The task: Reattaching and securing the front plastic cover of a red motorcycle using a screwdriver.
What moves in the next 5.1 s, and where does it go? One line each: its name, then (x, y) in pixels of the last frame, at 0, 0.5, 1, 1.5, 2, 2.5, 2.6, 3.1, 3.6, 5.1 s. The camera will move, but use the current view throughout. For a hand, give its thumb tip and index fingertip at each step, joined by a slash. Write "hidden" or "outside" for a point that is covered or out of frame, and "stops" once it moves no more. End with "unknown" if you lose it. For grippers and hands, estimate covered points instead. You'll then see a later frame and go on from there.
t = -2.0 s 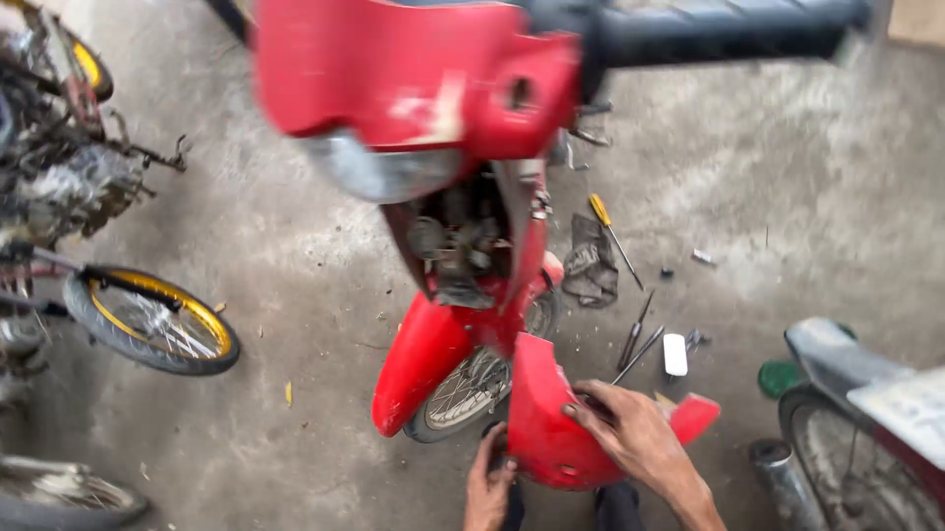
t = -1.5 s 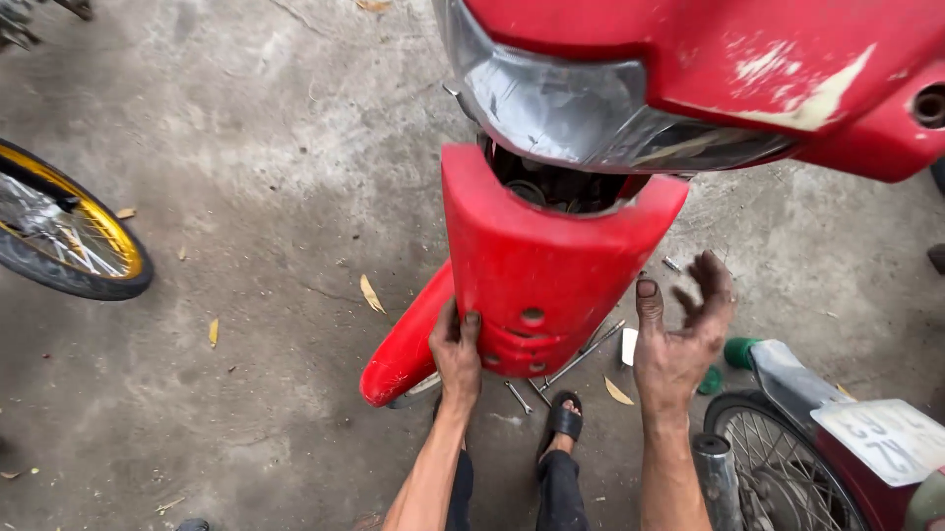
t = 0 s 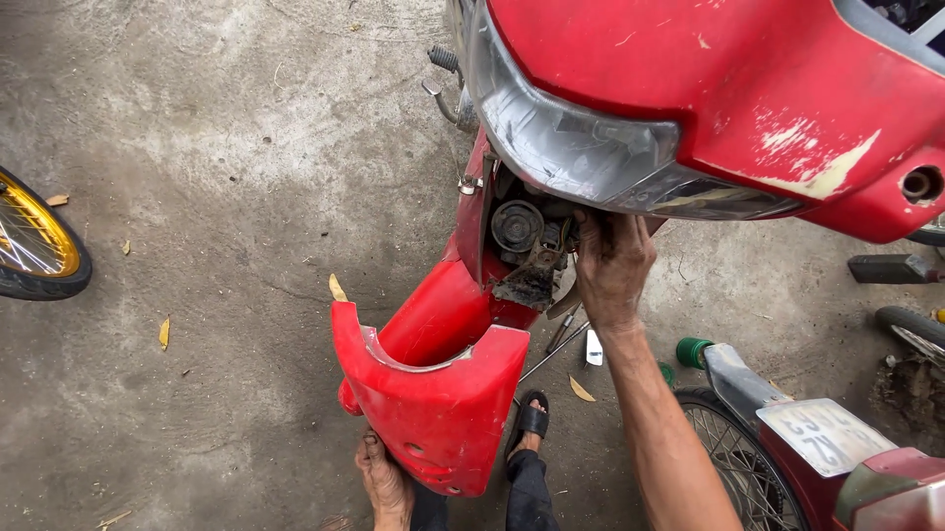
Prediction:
red plastic front cover: (431, 406) (438, 404) (428, 395) (490, 337) (556, 250) (562, 244) (565, 242) (556, 239) (553, 237) (545, 254)
left hand: (369, 435)/(391, 421) (381, 428)/(400, 420) (371, 421)/(386, 403) (417, 356)/(424, 338) (479, 268)/(452, 253) (514, 263)/(468, 237) (526, 261)/(476, 227) (535, 262)/(467, 221) (533, 265)/(464, 221) (525, 266)/(463, 216)
right hand: (577, 210)/(596, 201) (540, 202)/(559, 227) (564, 197)/(594, 188) (613, 226)/(612, 216) (620, 249)/(689, 210) (617, 242)/(687, 203) (618, 243)/(684, 204) (616, 246)/(671, 200) (624, 243)/(672, 203) (640, 215)/(671, 176)

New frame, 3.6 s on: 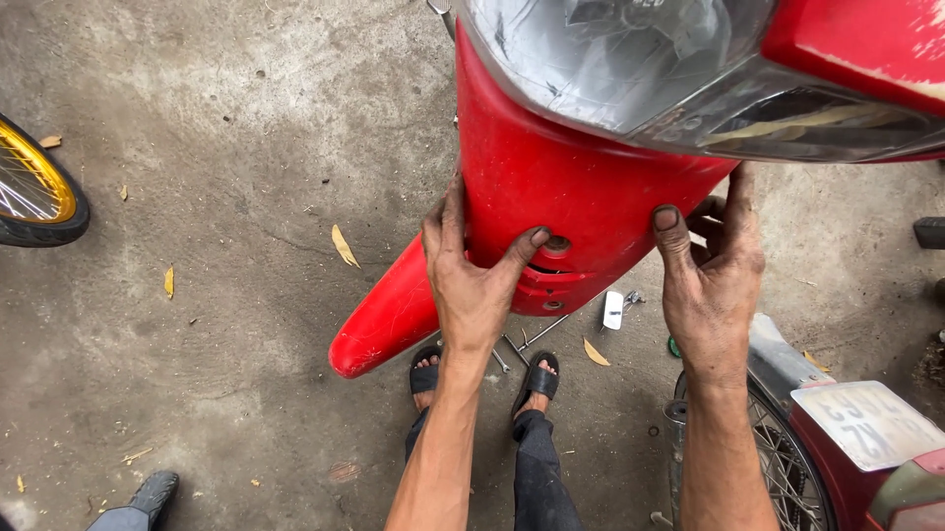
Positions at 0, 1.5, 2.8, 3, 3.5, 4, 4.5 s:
red plastic front cover: (569, 199) (558, 220) (567, 179) (566, 179) (563, 178) (562, 205) (564, 210)
left hand: (540, 236)/(454, 176) (533, 235)/(457, 169) (529, 205)/(453, 135) (529, 205)/(455, 137) (525, 192)/(456, 138) (533, 205)/(460, 152) (528, 203)/(452, 148)
right hand: (665, 210)/(740, 155) (690, 172)/(739, 117) (680, 171)/(708, 111) (680, 171)/(710, 117) (684, 150)/(702, 113) (660, 192)/(719, 128) (671, 180)/(713, 124)

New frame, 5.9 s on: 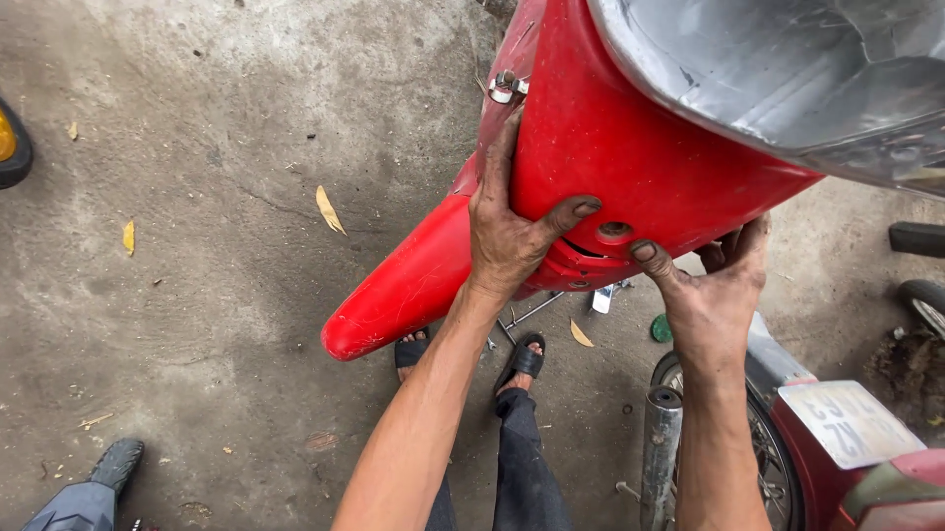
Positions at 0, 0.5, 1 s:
red plastic front cover: (638, 170) (632, 154) (640, 149)
left hand: (590, 203)/(512, 116) (542, 268)/(501, 217) (526, 257)/(507, 228)
right hand: (635, 239)/(728, 178) (639, 241)/(693, 201) (629, 253)/(690, 193)

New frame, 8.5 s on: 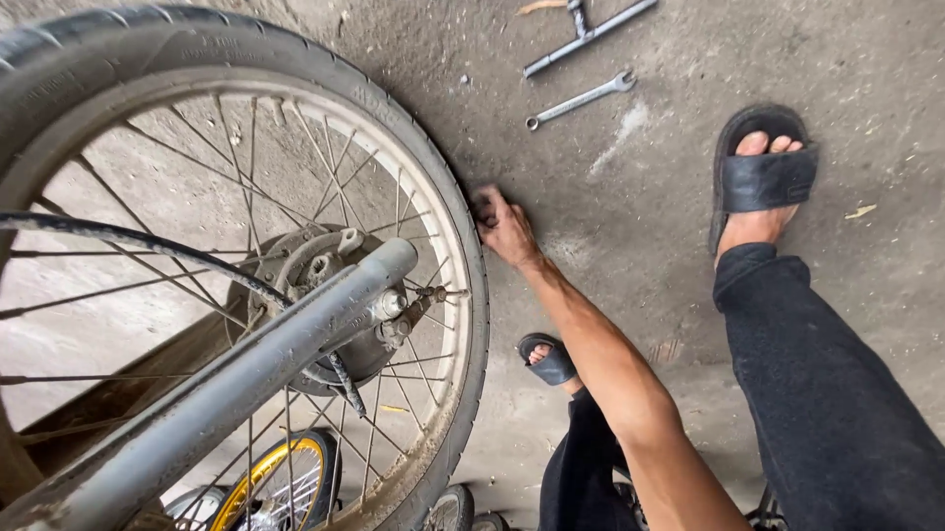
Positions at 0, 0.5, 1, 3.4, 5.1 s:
small metal screw: hidden (487, 253) outside hidden hidden
right hand: (477, 226)/(474, 196) (490, 246)/(486, 234) outside unknown

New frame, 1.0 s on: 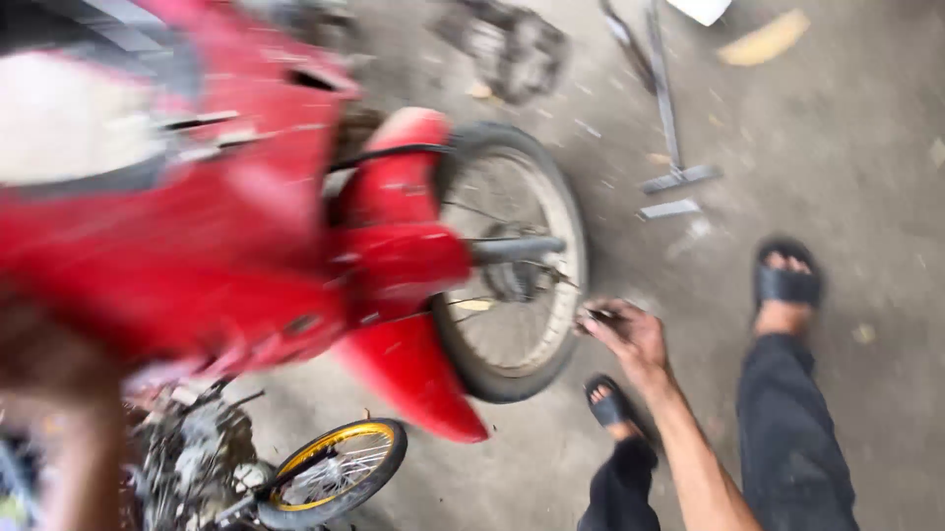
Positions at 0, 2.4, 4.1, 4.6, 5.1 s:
red plastic front cover: hidden (230, 307) (227, 333) (78, 404) (69, 407)
small metal screw: (594, 313) hidden hidden (338, 348) (335, 333)

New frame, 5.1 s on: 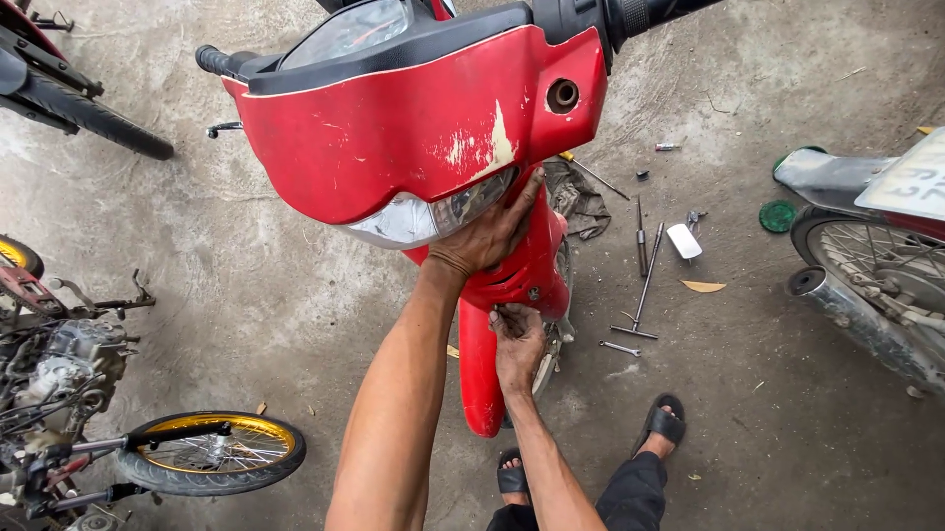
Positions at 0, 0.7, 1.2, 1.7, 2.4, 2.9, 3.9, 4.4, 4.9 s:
red plastic front cover: (514, 268) (523, 267) (523, 269) (521, 270) (521, 258) (528, 256) hidden hidden (509, 225)
yellow-handled screwdriver: (592, 173) (592, 173) (592, 173) (592, 173) (592, 173) (592, 173) (592, 173) (621, 216) (667, 282)
right hand: (493, 311)/(504, 304) (490, 314)/(497, 317) (488, 311)/(497, 314) (489, 312)/(494, 315) (507, 306)/(480, 318) (510, 303)/(482, 316) (612, 266)/(612, 266) (611, 175)/(605, 194) (640, 276)/(633, 270)

